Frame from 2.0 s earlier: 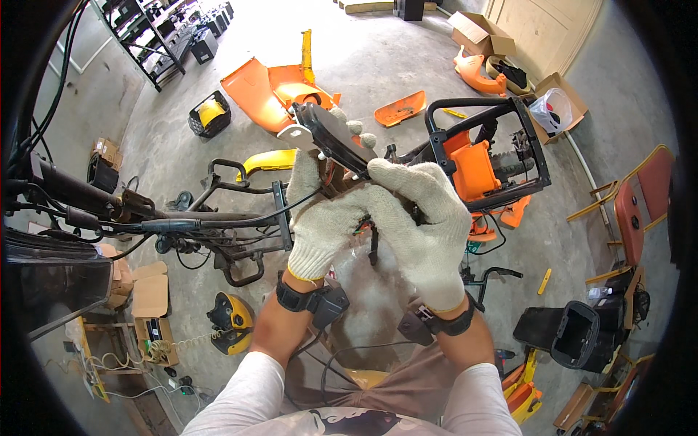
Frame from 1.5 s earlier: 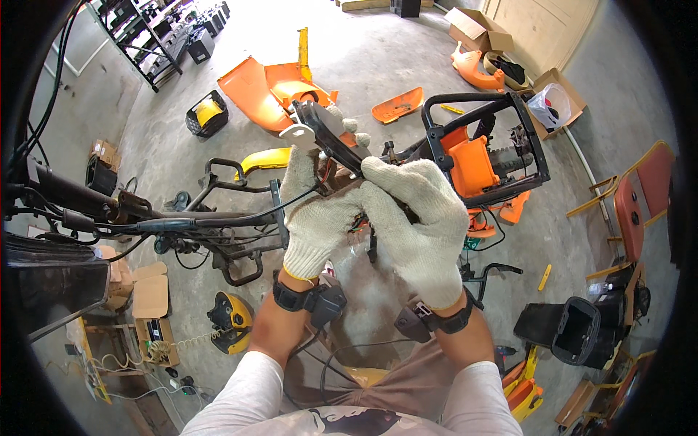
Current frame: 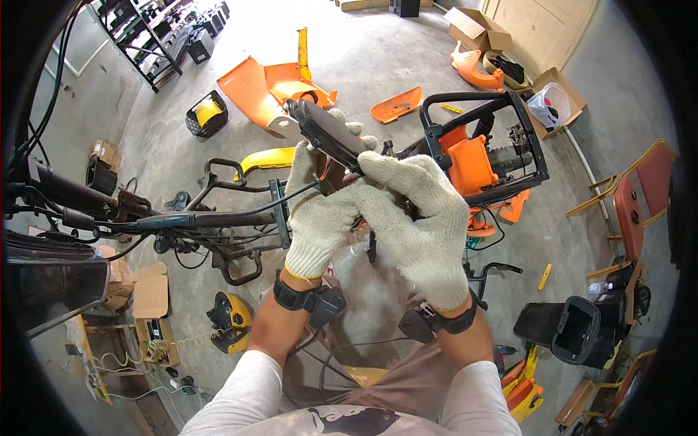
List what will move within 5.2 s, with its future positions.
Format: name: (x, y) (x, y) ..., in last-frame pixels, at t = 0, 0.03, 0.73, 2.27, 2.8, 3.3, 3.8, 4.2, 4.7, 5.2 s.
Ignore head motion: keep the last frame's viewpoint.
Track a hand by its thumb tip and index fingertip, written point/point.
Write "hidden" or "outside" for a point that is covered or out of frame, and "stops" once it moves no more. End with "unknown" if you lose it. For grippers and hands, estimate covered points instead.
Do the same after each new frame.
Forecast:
black oval display unit with metal bracket: (330, 136) (330, 136) (326, 130) (341, 139) (355, 142) (361, 146) stops
small metal bolt: hidden hidden (382, 164) (382, 179) (385, 185) stops
left hand: (366, 205)/(362, 168) (364, 199)/(358, 164) (373, 178)/(346, 138) (374, 207)/(364, 163) (356, 205)/(364, 189) (349, 209)/(360, 191) (384, 211)/(370, 166) (379, 229)/(370, 175) (389, 212)/(359, 150) (368, 233)/(379, 189)

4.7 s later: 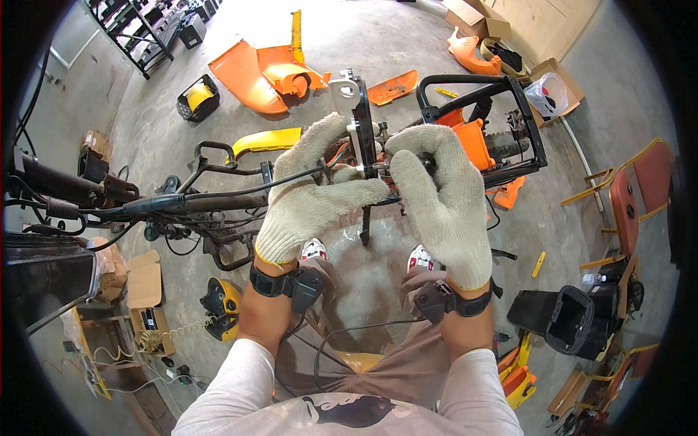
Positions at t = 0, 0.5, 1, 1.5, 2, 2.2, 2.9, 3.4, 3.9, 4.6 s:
black oval display unit with metal bracket: (362, 126) (357, 126) (353, 122) (358, 124) (355, 122) (364, 129) (363, 139) (363, 144) (344, 137) (301, 110)
left hand: (384, 193)/(352, 127) (362, 215)/(374, 169) (375, 188)/(349, 128) (360, 193)/(361, 160) (359, 187)/(355, 153) (377, 190)/(348, 131) (379, 191)/(358, 136) (380, 198)/(369, 147) (360, 178)/(356, 140) (329, 163)/(313, 130)
right hand: (396, 155)/(399, 148) (395, 159)/(396, 155) (391, 156)/(393, 146) (394, 155)/(394, 153) (389, 157)/(393, 163) (399, 152)/(397, 156) (403, 159)/(397, 142) (404, 161)/(393, 141) (403, 150)/(392, 130) (400, 136)/(388, 129)

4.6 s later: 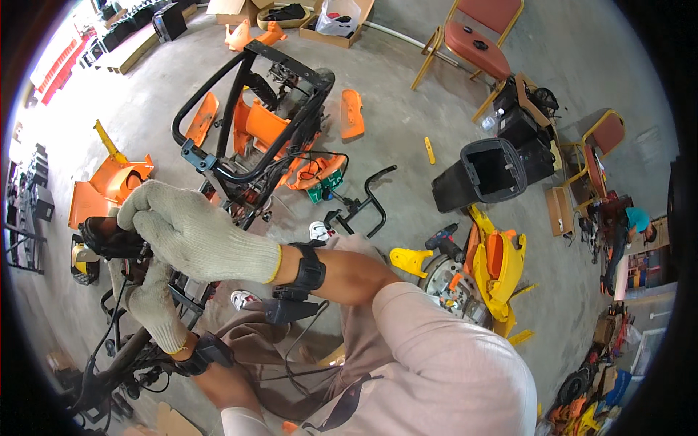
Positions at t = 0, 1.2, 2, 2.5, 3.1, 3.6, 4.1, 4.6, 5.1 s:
black oval display unit with metal bracket: (112, 237) (117, 250) (121, 248) (136, 238) (149, 230) (152, 236) (143, 243) (141, 245) (136, 254)
left hand: (156, 253)/(131, 240) (146, 269)/(115, 211) (150, 263)/(117, 212) (184, 275)/(164, 251) (188, 270)/(172, 243) (175, 255)/(158, 230) (206, 301)/(187, 280) (189, 281)/(172, 262) (173, 279)/(132, 241)
right hand: (139, 220)/(136, 219) (166, 181)/(155, 169) (169, 183)/(154, 170) (165, 203)/(158, 180) (163, 202)/(156, 181) (169, 186)/(157, 171) (167, 187)/(154, 175) (166, 191)/(154, 176) (161, 202)/(151, 186)

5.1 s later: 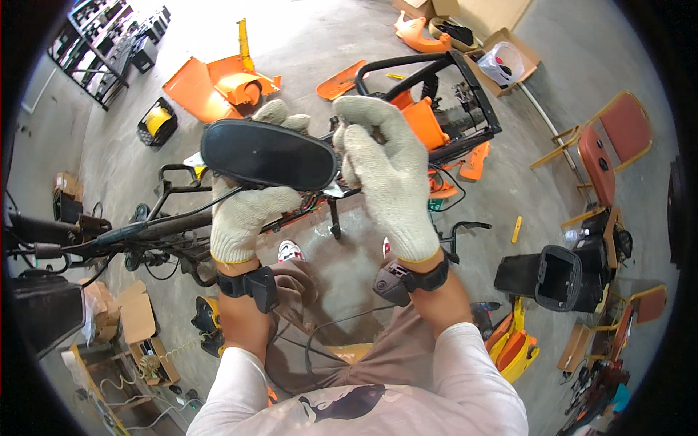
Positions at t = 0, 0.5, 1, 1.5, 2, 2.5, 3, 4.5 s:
black oval display unit with metal bracket: (269, 155) (264, 156) (254, 153) (239, 144) (252, 217) (218, 224) (222, 217) (232, 231)
left hand: (299, 203)/(267, 139) (293, 195)/(264, 112) (271, 189)/(257, 113) (240, 153)/(239, 121) (240, 219)/(259, 203) (239, 238)/(245, 223) (238, 241)/(240, 220) (235, 245)/(247, 224)
right hand: (350, 131)/(344, 110) (347, 126)/(342, 119) (341, 115)/(328, 138) (406, 145)/(389, 142) (427, 271)/(409, 270) (388, 279)/(372, 282) stops

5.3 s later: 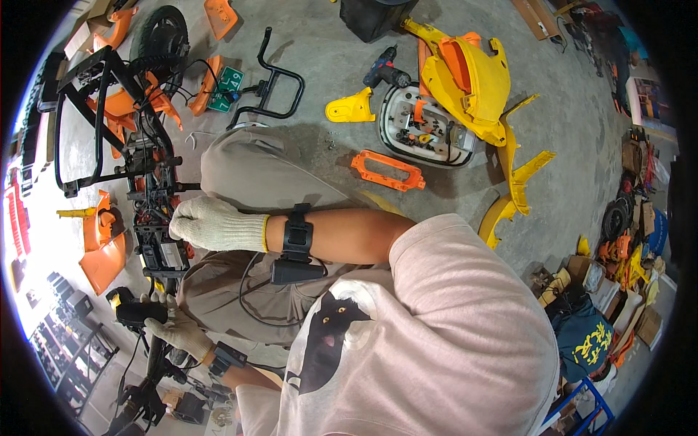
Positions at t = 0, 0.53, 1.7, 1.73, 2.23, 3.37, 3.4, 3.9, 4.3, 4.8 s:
left hand: (145, 319)/(143, 297) (146, 321)/(144, 298) (146, 317)/(142, 296) (147, 321)/(143, 299) (160, 310)/(147, 293) (152, 332)/(149, 293) (152, 331)/(149, 293) (151, 336)/(149, 292) (158, 333)/(155, 295) (148, 331)/(142, 294)
right hand: (175, 228)/(181, 236) (176, 228)/(180, 237) (177, 224)/(183, 234) (175, 227)/(182, 236) (190, 218)/(193, 231) (192, 220)/(196, 228) (192, 220)/(195, 227) (190, 219)/(194, 228) (202, 229)/(204, 245) (371, 131)/(367, 136)

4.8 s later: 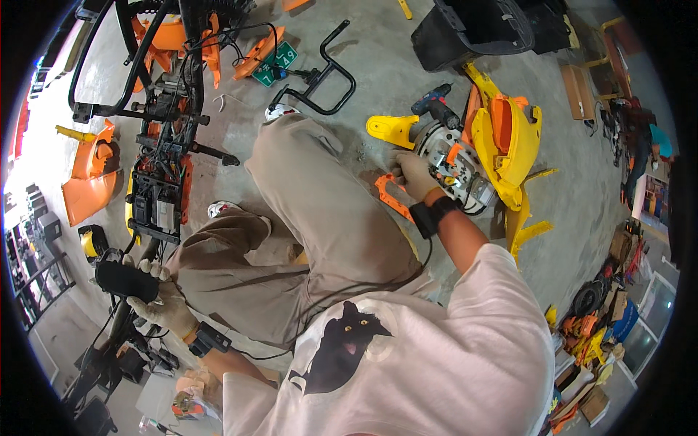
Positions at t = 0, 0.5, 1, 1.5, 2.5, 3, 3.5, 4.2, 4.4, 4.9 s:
left hand: (130, 302)/(129, 258) (132, 312)/(128, 274) (130, 306)/(124, 272) (127, 310)/(125, 271) (128, 304)/(126, 267) (129, 303)/(126, 264) (133, 295)/(131, 257) (135, 303)/(127, 268) (134, 308)/(128, 272) (135, 304)/(134, 273)
right hand: (403, 158)/(398, 161) (392, 133)/(395, 136) (401, 132)/(402, 137) (400, 133)/(404, 138) (398, 129)/(407, 132) (418, 129)/(419, 132) (402, 130)/(397, 135) (338, 100)/(341, 100) (331, 93)/(337, 93) (328, 95)/(335, 92)

